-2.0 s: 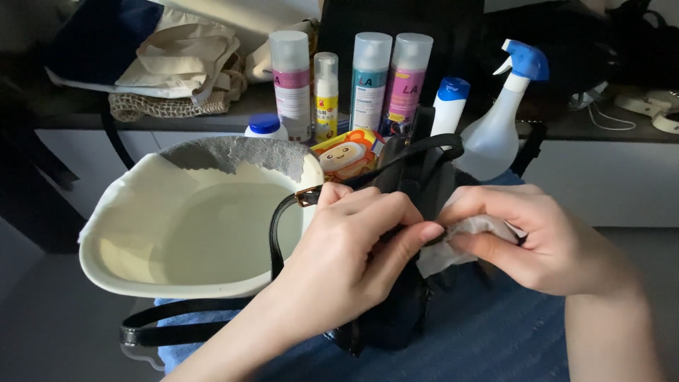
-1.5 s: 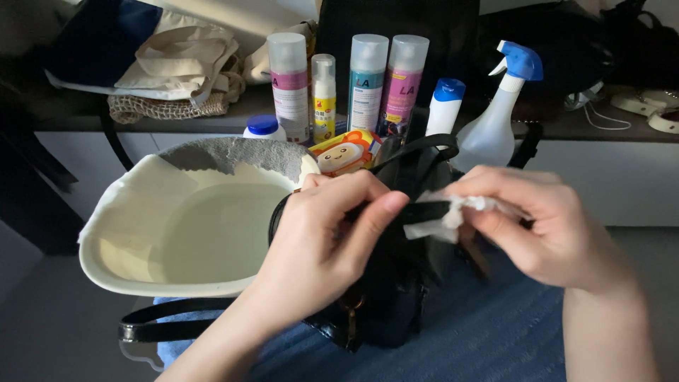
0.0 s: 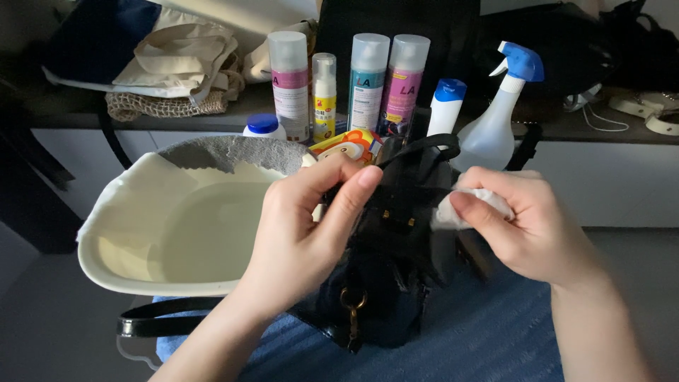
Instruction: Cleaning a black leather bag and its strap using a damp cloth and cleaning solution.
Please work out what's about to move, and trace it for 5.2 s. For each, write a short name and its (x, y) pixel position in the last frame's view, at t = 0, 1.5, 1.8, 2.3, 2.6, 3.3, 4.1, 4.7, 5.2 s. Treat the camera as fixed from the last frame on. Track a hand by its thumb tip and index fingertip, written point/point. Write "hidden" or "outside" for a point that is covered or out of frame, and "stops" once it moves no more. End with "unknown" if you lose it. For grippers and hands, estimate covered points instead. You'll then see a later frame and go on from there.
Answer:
black leather bag with strap: (384, 249) (386, 251) (387, 252) (386, 253) (385, 252) (387, 252) (388, 254) (397, 244) (387, 247)
white cleaning cloth: (472, 208) (503, 169) (493, 162) (507, 151) (508, 151) (560, 141) (598, 120) (478, 167) (492, 164)
left hand: (369, 175)/(347, 213) (319, 137)/(308, 188) (323, 138)/(311, 188) (331, 142)/(320, 192) (324, 141)/(316, 190) (334, 150)/(322, 196) (365, 183)/(348, 217) (479, 298)/(455, 270) (347, 249)/(340, 215)
right hand: (455, 198)/(466, 228) (489, 154)/(489, 191) (482, 155)/(467, 159) (493, 141)/(501, 151) (493, 145)/(486, 136) (554, 128)/(529, 132) (598, 107)/(581, 123) (467, 155)/(462, 174) (485, 157)/(466, 159)

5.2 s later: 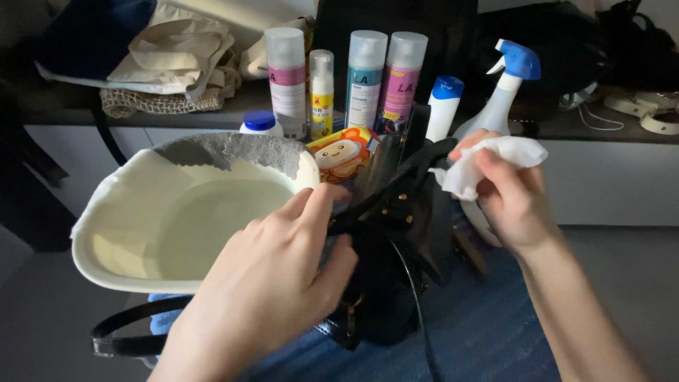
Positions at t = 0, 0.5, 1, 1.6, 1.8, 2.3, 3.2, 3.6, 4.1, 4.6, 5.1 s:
black leather bag with strap: (384, 244) (393, 251) (387, 249) (391, 244) (391, 244) (390, 246) (390, 245) (395, 233) stops
white cleaning cloth: (488, 161) (518, 125) (434, 142) (436, 163) (454, 183) (462, 191) (467, 211) (452, 253) (464, 235) (464, 219) (465, 209)
left hand: (344, 245)/(337, 212) (420, 212)/(415, 196) (397, 176)/(394, 165) (412, 190)/(412, 180) (415, 194)/(411, 189) (421, 205)/(423, 193) (420, 224)/(403, 223) (468, 299)/(429, 261) (461, 277)/(426, 201) (457, 270)/(437, 197) (453, 268)/(437, 197)
right hand: (482, 155)/(462, 156) (520, 136)/(545, 120) (460, 177)/(455, 144) (446, 195)/(445, 179) (443, 197)/(442, 173) (454, 197)/(443, 187) (461, 228)/(476, 219) (454, 287)/(452, 266) (460, 241)/(471, 238) (461, 226)/(475, 222) (470, 208)/(475, 201)

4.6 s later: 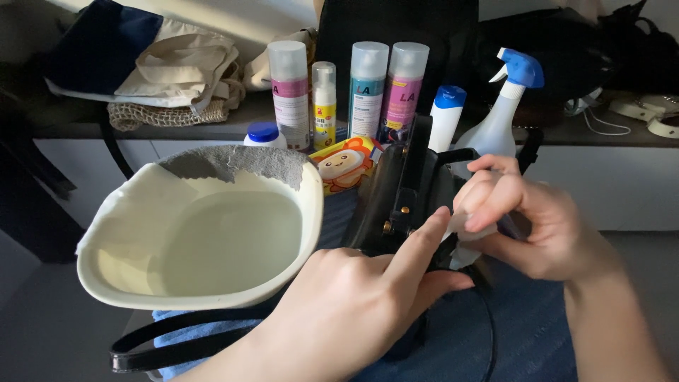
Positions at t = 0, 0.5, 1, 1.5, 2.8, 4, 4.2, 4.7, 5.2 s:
black leather bag with strap: (401, 244) (400, 243) (403, 243) (411, 249) (422, 246) (450, 256) (448, 255) (441, 247) (443, 252)
white cleaning cloth: (467, 231) (468, 220) (470, 189) (484, 159) (489, 176) (536, 217) (528, 228) (532, 236) (443, 219)
left hand: (461, 284)/(439, 210) (457, 283)/(439, 210) (455, 279)/(438, 211) (448, 292)/(414, 196) (418, 334)/(394, 213) (364, 327)/(386, 223) (400, 362)/(452, 254) (499, 260)/(478, 269) (423, 227)/(404, 245)
right hand: (464, 238)/(478, 234) (473, 219)/(478, 212) (479, 190)/(476, 177) (500, 160)/(515, 142) (499, 179)/(499, 168) (552, 230)/(554, 211) (544, 242)/(543, 222) (548, 247)/(552, 233) (448, 244)/(441, 213)

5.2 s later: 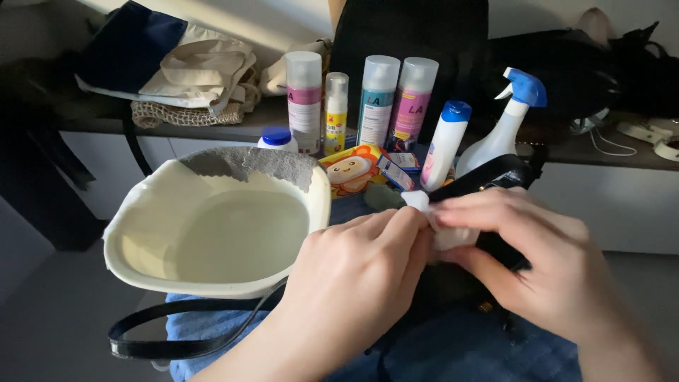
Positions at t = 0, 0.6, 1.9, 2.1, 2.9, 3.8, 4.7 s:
black leather bag with strap: (440, 255) (436, 238) (439, 250) (440, 252) (436, 255) (439, 243) (442, 240)
white cleaning cloth: (441, 225) (458, 272) (547, 257) (547, 237) (529, 208) (552, 212) (524, 194)
left hand: (423, 230)/(405, 247) (437, 282)/(415, 286) (444, 274)/(435, 308) (426, 245)/(416, 285) (345, 172)/(337, 243) (439, 260)/(462, 261) (429, 234)/(454, 243)
right hand: (445, 248)/(440, 219) (472, 274)/(470, 268) (555, 253)/(546, 259) (557, 236)/(546, 230) (531, 215)/(521, 211) (559, 216)/(560, 208) (521, 215)/(541, 168)

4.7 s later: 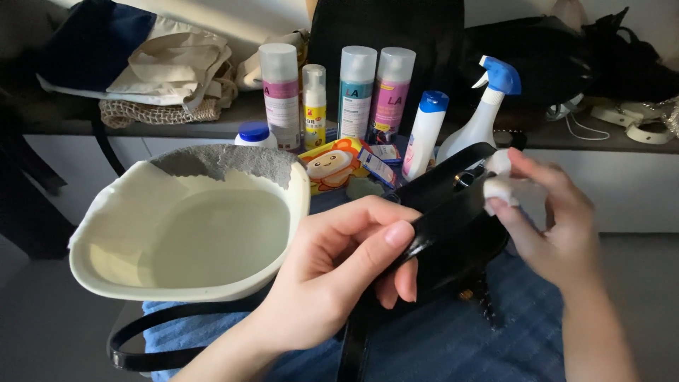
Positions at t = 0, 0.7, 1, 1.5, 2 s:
white cleaning cloth: (500, 183) (545, 188) (527, 190) (522, 185) (540, 187)
left hand: (400, 229)/(426, 237) (428, 260)/(428, 286) (438, 264)/(438, 290) (422, 251)/(435, 272) (400, 227)/(426, 230)
right hand: (497, 204)/(515, 157) (536, 172)/(522, 165) (529, 181)/(508, 169) (516, 185)/(511, 175) (519, 192)/(520, 172)

